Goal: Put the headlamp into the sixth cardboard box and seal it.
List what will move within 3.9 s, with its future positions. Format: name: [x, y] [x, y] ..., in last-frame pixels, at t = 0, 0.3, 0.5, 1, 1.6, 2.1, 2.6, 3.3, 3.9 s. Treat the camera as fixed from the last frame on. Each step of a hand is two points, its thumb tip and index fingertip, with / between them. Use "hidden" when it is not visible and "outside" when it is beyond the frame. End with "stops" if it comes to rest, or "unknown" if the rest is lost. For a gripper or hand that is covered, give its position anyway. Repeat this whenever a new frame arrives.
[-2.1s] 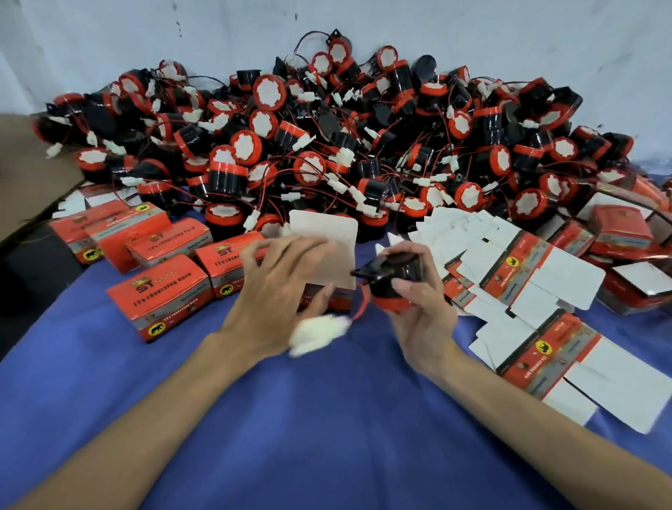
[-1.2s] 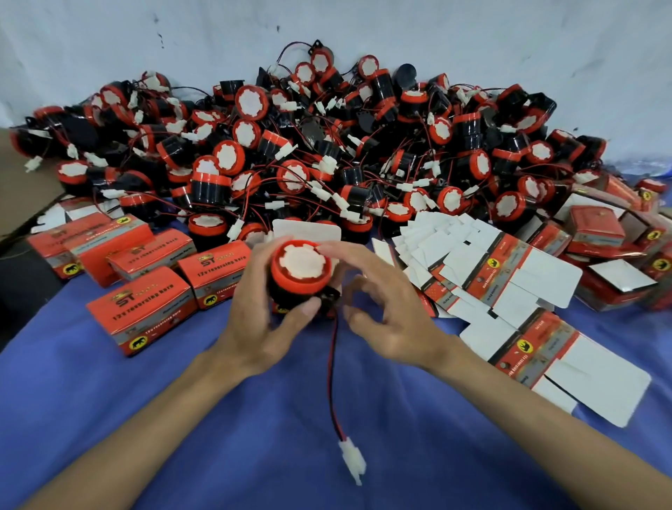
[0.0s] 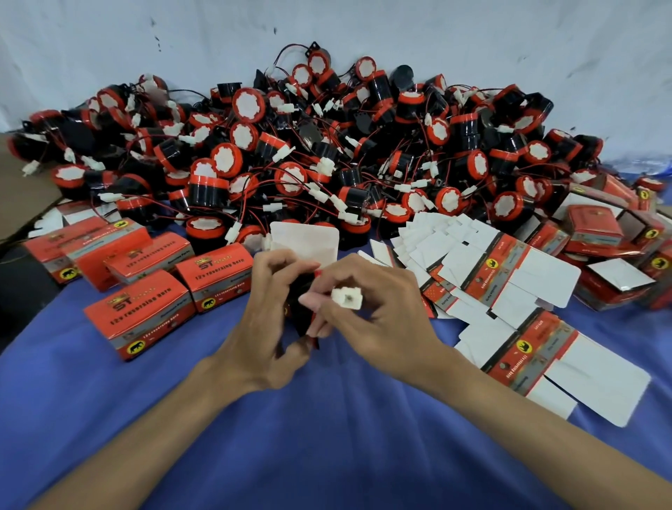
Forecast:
black and red headlamp with wire: [311, 303] [321, 312] [323, 313] [333, 303] [326, 291] [311, 248] [311, 269] [310, 279] [307, 283]
red cardboard box with white-lined lid: [304, 263] [304, 263] [304, 263] [304, 263] [304, 263] [304, 263] [308, 292] stops
left hand: [312, 322]/[319, 265] [317, 334]/[328, 271] [326, 342]/[328, 264] [341, 311]/[323, 262] [335, 307]/[305, 262] [287, 262]/[291, 238] [284, 282]/[280, 276] stops
right hand: [308, 290]/[318, 293] [324, 272]/[338, 245] [325, 267]/[336, 249] [337, 255]/[322, 245] [295, 321]/[305, 246] [282, 280]/[285, 207] [293, 293]/[282, 235] [299, 287]/[284, 271] [302, 283]/[303, 275]

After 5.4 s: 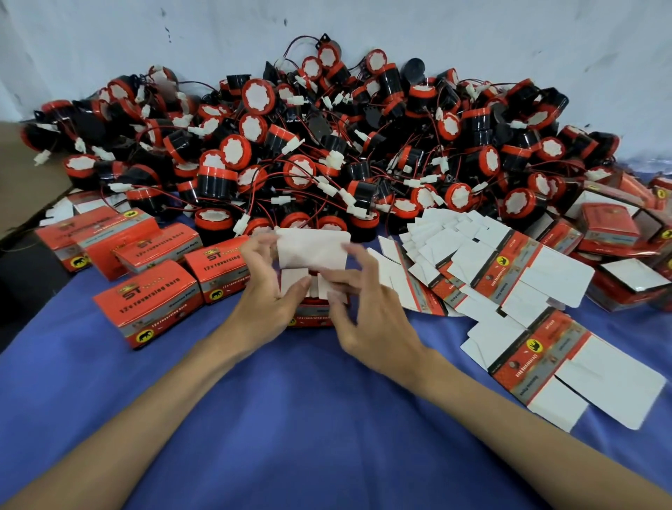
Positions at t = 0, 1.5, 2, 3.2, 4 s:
red cardboard box with white-lined lid: [313, 290] [309, 305] [309, 292] stops
left hand: [310, 276]/[287, 239] [305, 294]/[316, 266] [304, 287]/[312, 256] [307, 287]/[313, 258] [311, 294]/[318, 254]
right hand: [329, 292]/[332, 243] [327, 295]/[329, 276] [335, 287]/[329, 266] [339, 289]/[334, 271] [334, 288]/[331, 260]

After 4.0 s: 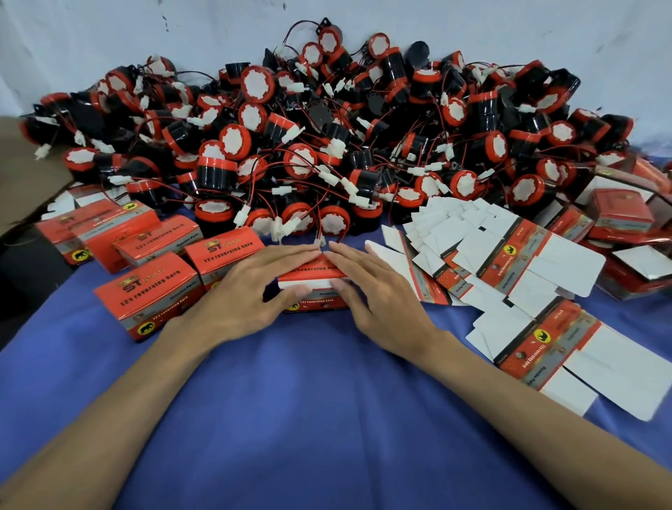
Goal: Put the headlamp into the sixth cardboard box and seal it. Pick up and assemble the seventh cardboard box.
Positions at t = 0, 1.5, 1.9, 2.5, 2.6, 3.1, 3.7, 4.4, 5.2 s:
red cardboard box with white-lined lid: [313, 284] [322, 285] [322, 283] [311, 279] [312, 278] [280, 270] [235, 268] stops
red and white folding carton: [403, 269] [403, 269] [403, 269] [403, 269] [403, 269] [402, 266] [345, 288] [331, 278] [327, 281]
flat red and white carton blank: [414, 259] [414, 259] [414, 259] [414, 259] [414, 259] [405, 250] [354, 263] [359, 261] [367, 259]
left hand: [313, 284]/[319, 244] [319, 285]/[331, 254] [325, 287]/[331, 263] [321, 284]/[325, 270] [321, 284]/[326, 269] [301, 270]/[312, 264] [285, 262]/[289, 248] [310, 268]/[324, 266] [347, 294]/[322, 267]
right hand: [337, 279]/[332, 250] [352, 281]/[342, 253] [351, 284]/[339, 262] [357, 287]/[341, 272] [359, 287]/[343, 274] [381, 275]/[373, 244] [338, 283]/[337, 272] [348, 286]/[331, 264] [375, 303]/[323, 265]

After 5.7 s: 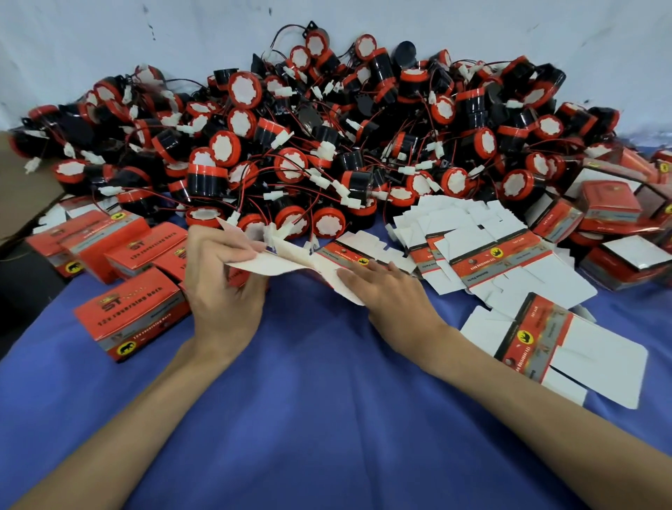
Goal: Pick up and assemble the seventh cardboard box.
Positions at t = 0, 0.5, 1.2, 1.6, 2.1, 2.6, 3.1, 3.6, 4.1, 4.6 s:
red and white folding carton: [278, 257] [312, 277] [330, 261] [323, 234] [348, 254] [354, 255] [319, 263] [328, 294] [321, 292] [316, 280]
flat red and white carton blank: [357, 261] [387, 253] [403, 263] stops
left hand: [265, 244]/[251, 250] [313, 274]/[298, 272] [312, 300]/[330, 244] [309, 287]/[314, 230] [322, 297]/[343, 248] [319, 293]/[336, 237] [287, 284]/[293, 226] [323, 314]/[315, 235] [330, 315]/[310, 228] [321, 301]/[297, 223]
right hand: [374, 294]/[339, 260] [392, 298]/[371, 244] [324, 289]/[352, 216] [321, 296]/[341, 222] [327, 275]/[362, 214] [356, 281]/[381, 207] [350, 282]/[350, 212] [351, 295]/[325, 255] [343, 294]/[334, 248] [350, 292]/[338, 230]

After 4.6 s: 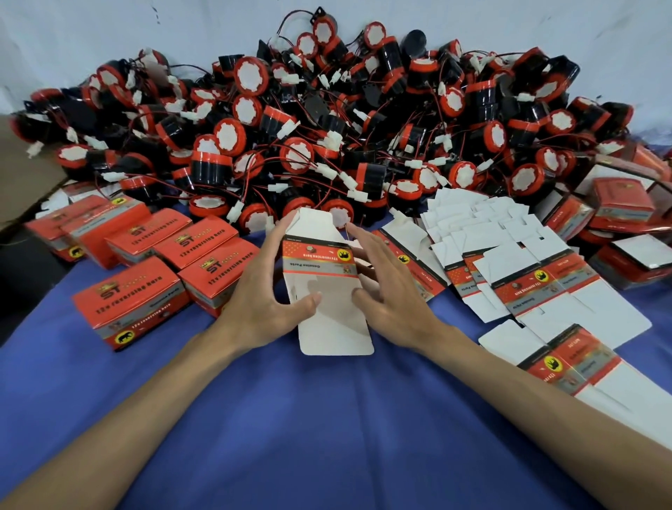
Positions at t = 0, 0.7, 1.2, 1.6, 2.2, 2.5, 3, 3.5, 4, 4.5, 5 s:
red and white folding carton: [321, 271] [327, 276] [331, 280] [338, 282] [337, 283] [342, 286] [340, 287] [338, 286] [341, 287] stops
left hand: [326, 293]/[303, 213] [333, 304]/[305, 215] [325, 292]/[310, 227] [330, 290]/[314, 228] [329, 292]/[317, 230] [333, 300]/[326, 233] [332, 300]/[334, 242] [332, 303]/[323, 234] [336, 301]/[332, 237] [342, 298]/[346, 243] [337, 298]/[335, 249]
right hand: [355, 285]/[344, 222] [356, 286]/[355, 221] [363, 284]/[361, 219] [369, 277]/[369, 215] [367, 279]/[355, 226] [372, 282]/[354, 232] [367, 285]/[347, 238] [349, 281]/[344, 234] [344, 285]/[346, 248] [349, 290]/[341, 263] [347, 278]/[339, 244]

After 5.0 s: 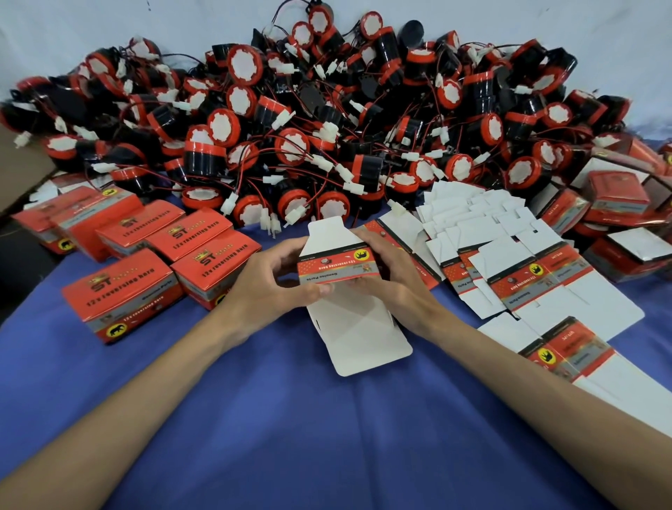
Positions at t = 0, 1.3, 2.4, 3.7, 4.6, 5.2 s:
red and white folding carton: [341, 278] [334, 266] [329, 264] [333, 268] [331, 239] [339, 250]
left hand: [332, 290]/[331, 241] [328, 271]/[313, 220] [325, 254]/[315, 265] [330, 271]/[313, 220] [331, 267]/[331, 228] [323, 254]/[275, 182]
right hand: [343, 270]/[334, 236] [363, 257]/[358, 206] [340, 259]/[328, 230] [346, 266]/[345, 214] [318, 285]/[335, 231] [341, 309]/[330, 275]

